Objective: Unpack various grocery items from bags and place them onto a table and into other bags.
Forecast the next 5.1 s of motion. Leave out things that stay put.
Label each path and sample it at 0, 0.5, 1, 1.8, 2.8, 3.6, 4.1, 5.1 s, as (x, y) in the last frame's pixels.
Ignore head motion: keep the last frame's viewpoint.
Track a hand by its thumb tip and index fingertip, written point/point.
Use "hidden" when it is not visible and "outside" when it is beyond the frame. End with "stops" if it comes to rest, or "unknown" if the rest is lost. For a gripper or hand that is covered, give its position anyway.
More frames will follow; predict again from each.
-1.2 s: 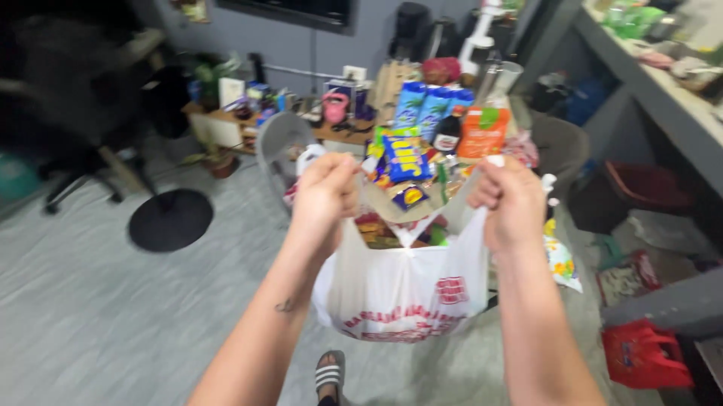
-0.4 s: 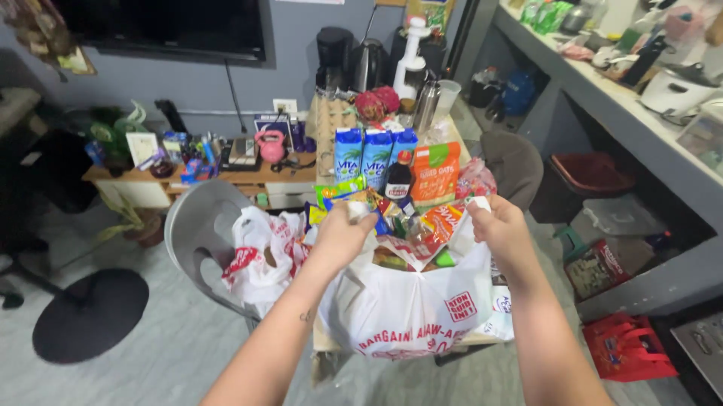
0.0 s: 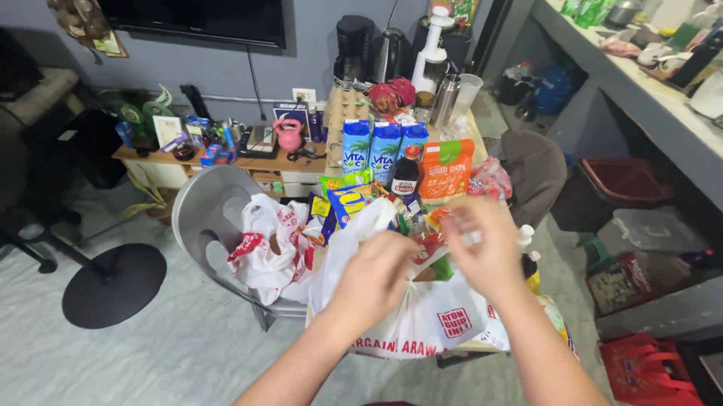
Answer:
white plastic grocery bag with red print, filled with groceries: (407, 307) (395, 305) (398, 305) (407, 306) (407, 306) (407, 306) (407, 306) (423, 308)
bagged loaf of whole wheat bread: hidden hidden hidden (376, 282) (407, 211) (381, 196) (434, 213) (441, 229)
left hand: (404, 267)/(410, 250) (396, 300)/(387, 270) (386, 283)/(378, 283) (360, 308)/(342, 235) (319, 185)/(317, 195) (340, 164)/(334, 177) (400, 188)/(392, 194) (399, 298)/(394, 286)
right hand: (446, 223)/(452, 209) (401, 278)/(404, 277) (412, 260)/(413, 268) (408, 280)/(406, 262) (469, 166)/(467, 155) (418, 181)/(416, 178) (466, 192)/(469, 192) (420, 267)/(416, 268)

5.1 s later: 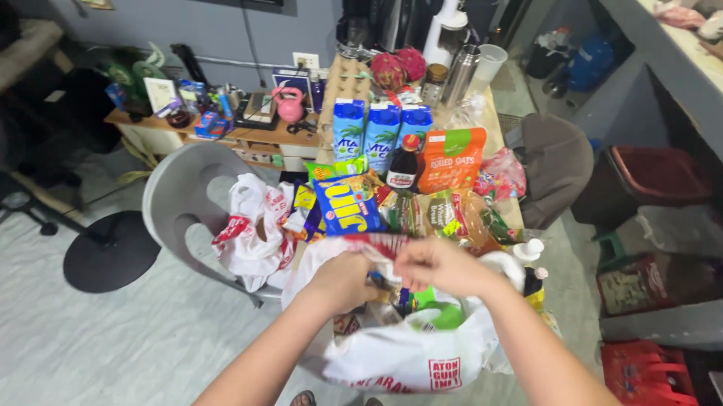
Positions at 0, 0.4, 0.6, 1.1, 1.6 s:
white plastic grocery bag with red print, filled with groceries: (401, 318) (379, 317) (377, 322) (373, 333) (373, 333)
left hand: (378, 301)/(374, 286) (316, 290)/(337, 248) (317, 305)/(332, 277) (340, 295)/(347, 284) (368, 266)/(359, 257)
right hand: (405, 268)/(400, 268) (422, 284)/(418, 250) (422, 296)/(414, 263) (389, 310)/(384, 288) (378, 323)/(377, 281)

